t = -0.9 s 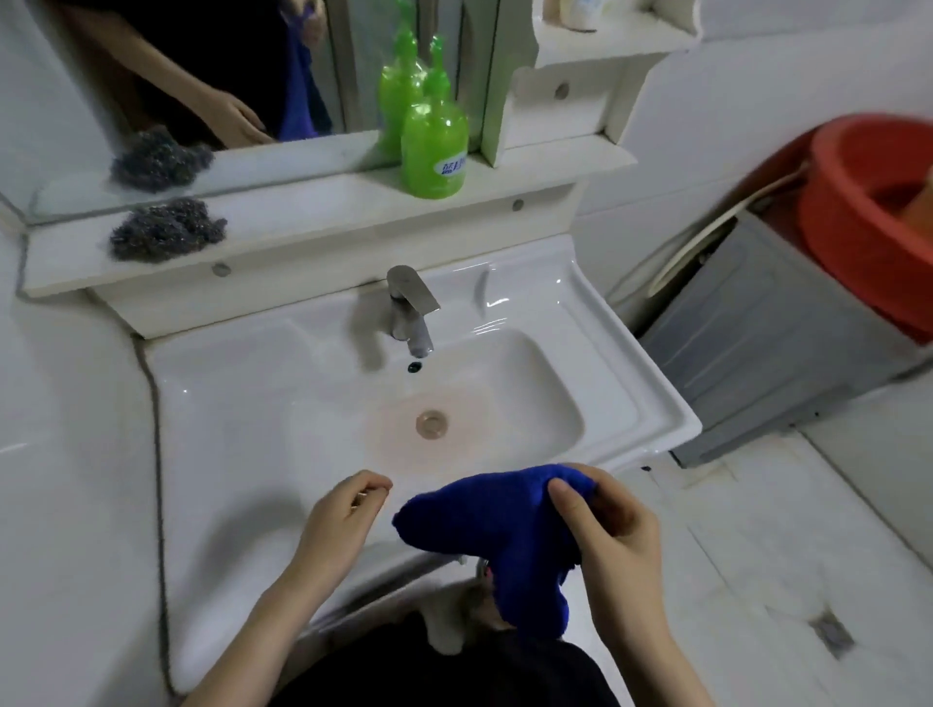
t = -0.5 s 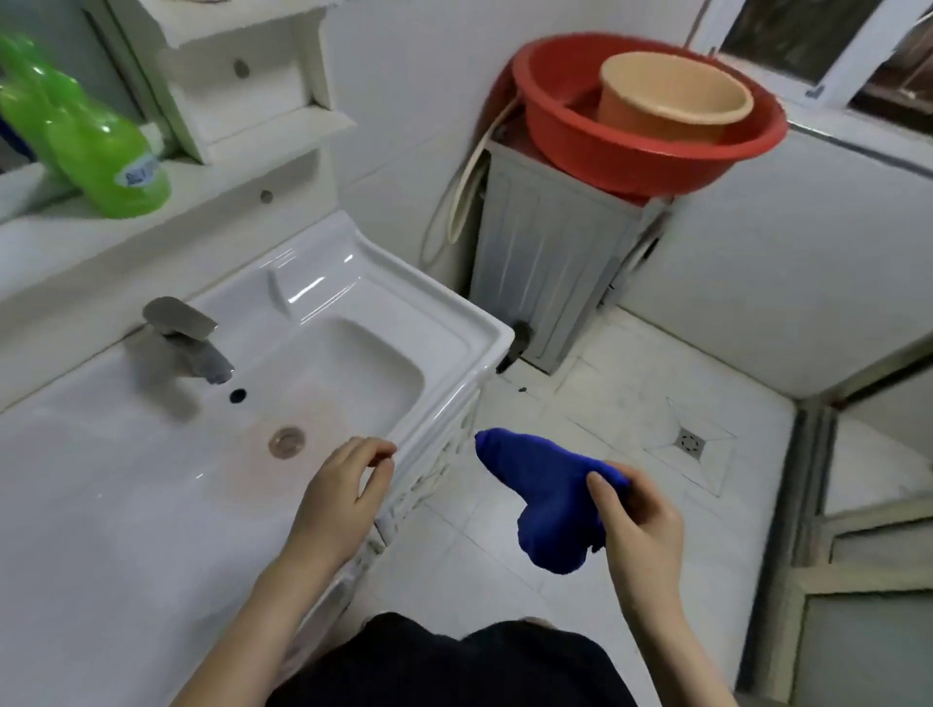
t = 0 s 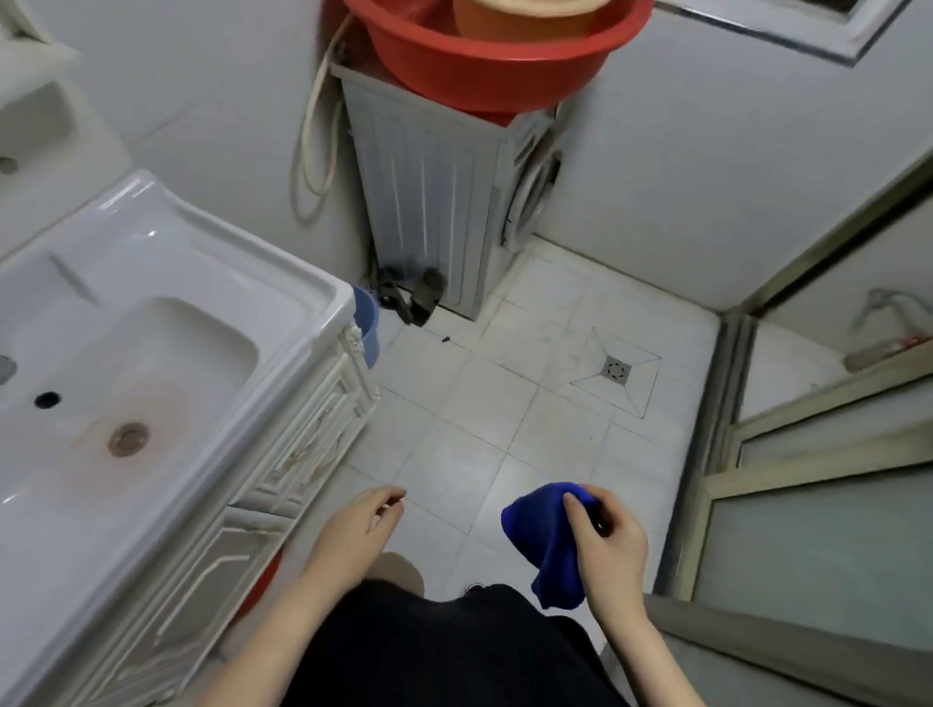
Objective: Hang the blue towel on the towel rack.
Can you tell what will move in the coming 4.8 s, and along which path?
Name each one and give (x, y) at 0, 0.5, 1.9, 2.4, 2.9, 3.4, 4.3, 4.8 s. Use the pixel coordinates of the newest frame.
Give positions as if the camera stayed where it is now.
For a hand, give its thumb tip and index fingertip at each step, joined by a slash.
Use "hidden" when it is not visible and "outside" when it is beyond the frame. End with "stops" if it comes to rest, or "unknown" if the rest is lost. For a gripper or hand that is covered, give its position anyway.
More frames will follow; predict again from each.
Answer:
blue towel: (551, 536) (547, 337) outside outside outside outside outside outside
left hand: (399, 503)/(408, 493) (403, 380)/(414, 371) outside outside outside outside outside outside
right hand: (571, 501)/(565, 493) (578, 326)/(574, 320) outside outside outside outside outside outside

